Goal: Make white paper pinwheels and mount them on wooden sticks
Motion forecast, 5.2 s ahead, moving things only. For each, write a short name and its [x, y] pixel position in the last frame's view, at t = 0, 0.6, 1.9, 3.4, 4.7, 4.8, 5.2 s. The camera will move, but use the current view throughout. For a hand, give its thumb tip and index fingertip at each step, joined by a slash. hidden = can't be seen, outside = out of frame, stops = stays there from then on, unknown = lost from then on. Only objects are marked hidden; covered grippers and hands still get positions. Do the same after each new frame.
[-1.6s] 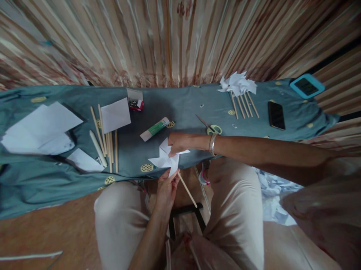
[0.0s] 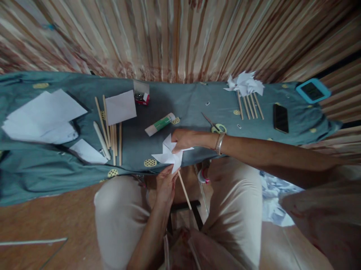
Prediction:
white paper pinwheel: [172, 153] [174, 153] [171, 94] [205, 112] [204, 114] [202, 115] [193, 124]
wooden stick: [182, 183] [182, 186] [179, 128] [190, 142] [183, 128] [183, 129] [184, 134]
small metal thumbtack: hidden [175, 152] [171, 94] [205, 112] [204, 113] [202, 114] [194, 124]
left hand: [181, 168]/[176, 165] [181, 170]/[176, 165] [179, 125]/[176, 124] [196, 141]/[192, 140] [184, 130]/[183, 130] [184, 131]/[183, 131] [176, 116]/[182, 122]
right hand: [174, 153]/[178, 151] [172, 147]/[177, 148] [178, 137]/[176, 146] [213, 110]/[209, 116] [206, 112]/[206, 115] [204, 115]/[204, 117] [194, 125]/[194, 125]

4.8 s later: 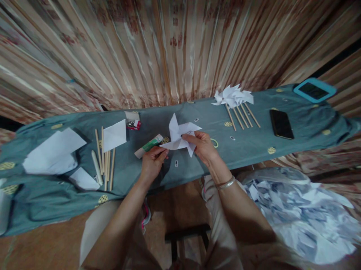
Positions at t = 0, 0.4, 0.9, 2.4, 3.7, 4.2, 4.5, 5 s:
white paper pinwheel: [180, 137] [175, 145] [170, 150] [169, 150] [167, 148] [167, 147] [163, 145] [170, 149]
small metal thumbtack: [181, 136] [176, 145] [170, 151] [170, 153] [171, 150] hidden hidden hidden
left hand: [170, 152]/[170, 152] [154, 141]/[166, 144] [171, 153]/[169, 152] [173, 155]/[170, 151] [171, 152]/[169, 151] [170, 152]/[169, 151] [166, 147]/[163, 147] [171, 152]/[170, 150]
right hand: [181, 137]/[185, 138] [175, 147]/[178, 145] [170, 153]/[173, 152] [171, 154]/[171, 152] [173, 152]/[172, 150] [171, 154]/[172, 155] [187, 148]/[188, 148] [188, 142]/[187, 143]

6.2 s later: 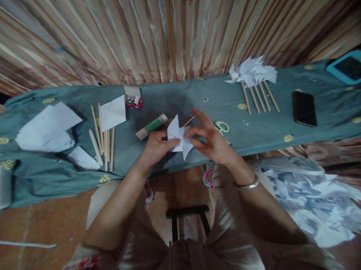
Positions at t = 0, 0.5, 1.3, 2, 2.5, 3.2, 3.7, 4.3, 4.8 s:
white paper pinwheel: [180, 138] [179, 138] [180, 138] [181, 138] [180, 137] [162, 123] [173, 128] [176, 130] [158, 121]
left hand: [181, 141]/[179, 141] [180, 141]/[180, 140] [182, 142]/[180, 143] [184, 141]/[181, 142] [184, 141]/[182, 140] [163, 124]/[160, 124] [175, 132]/[171, 129] [176, 133]/[174, 129] [160, 123]/[157, 121]
right hand: [192, 141]/[186, 140] [190, 143]/[187, 144] [186, 141]/[184, 142] [185, 140]/[185, 141] [185, 138]/[185, 140] [198, 122]/[195, 121] [180, 128]/[176, 131] [183, 127]/[183, 129] [191, 126]/[189, 127]

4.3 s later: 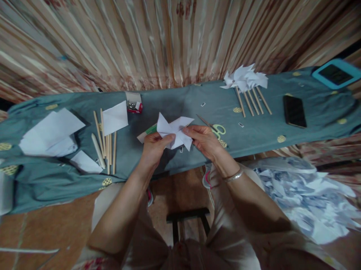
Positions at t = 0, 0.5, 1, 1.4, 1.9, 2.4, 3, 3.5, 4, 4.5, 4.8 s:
white paper pinwheel: [176, 133] [160, 124] [160, 125] [162, 126] [163, 126] [165, 127] [174, 134] stops
left hand: [177, 136]/[174, 132] [161, 127]/[158, 125] [161, 127]/[159, 127] [163, 128]/[160, 128] [164, 128]/[161, 128] [165, 129]/[164, 130] [176, 138]/[175, 137] stops
right hand: [183, 130]/[183, 132] [190, 129]/[188, 130] [185, 137]/[183, 138] [185, 136]/[183, 137] [187, 141]/[184, 142] [192, 135]/[191, 139] [179, 139]/[179, 140] stops

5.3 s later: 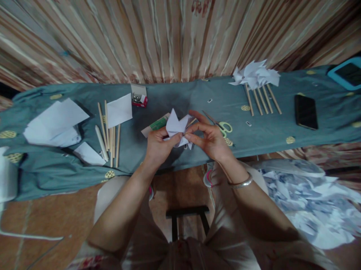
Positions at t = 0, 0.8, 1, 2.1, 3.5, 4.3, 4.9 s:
white paper pinwheel: [180, 130] [178, 129] [179, 128] [183, 128] [181, 127] [201, 120] [201, 138]
left hand: [182, 134]/[181, 133] [183, 133]/[181, 132] [183, 132]/[180, 132] [184, 130]/[180, 130] [181, 131]/[178, 128] [170, 122]/[177, 125] [183, 135]/[186, 130]
right hand: [184, 136]/[186, 136] [183, 133]/[188, 123] [183, 132]/[195, 112] [184, 129]/[194, 115] [181, 129]/[186, 121] [202, 121]/[205, 115] [203, 140]/[205, 135]

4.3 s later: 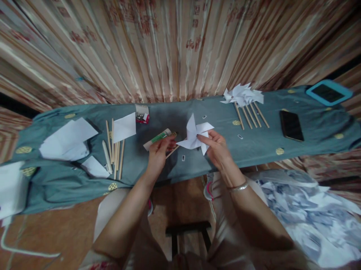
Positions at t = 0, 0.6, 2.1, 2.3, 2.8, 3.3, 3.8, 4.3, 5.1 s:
white paper pinwheel: [196, 136] [196, 152] [201, 173] [201, 173] [201, 172] [197, 158] [184, 161] [180, 161] [181, 160]
wooden stick: [178, 147] [179, 147] [187, 175] [187, 175] [187, 174] [182, 174] [176, 186] [177, 194] [178, 194]
left hand: [170, 138]/[176, 139] [181, 148]/[185, 144] [188, 177]/[189, 188] [188, 178]/[190, 188] [188, 178]/[189, 190] [180, 170]/[188, 183] [183, 179]/[184, 184] [183, 185]/[181, 181] [184, 185]/[182, 182]
right hand: [197, 137]/[200, 132] [197, 154]/[200, 149] [210, 172]/[205, 169] [211, 171]/[205, 169] [211, 171]/[206, 169] [198, 159]/[200, 158] [182, 161]/[185, 156] stops

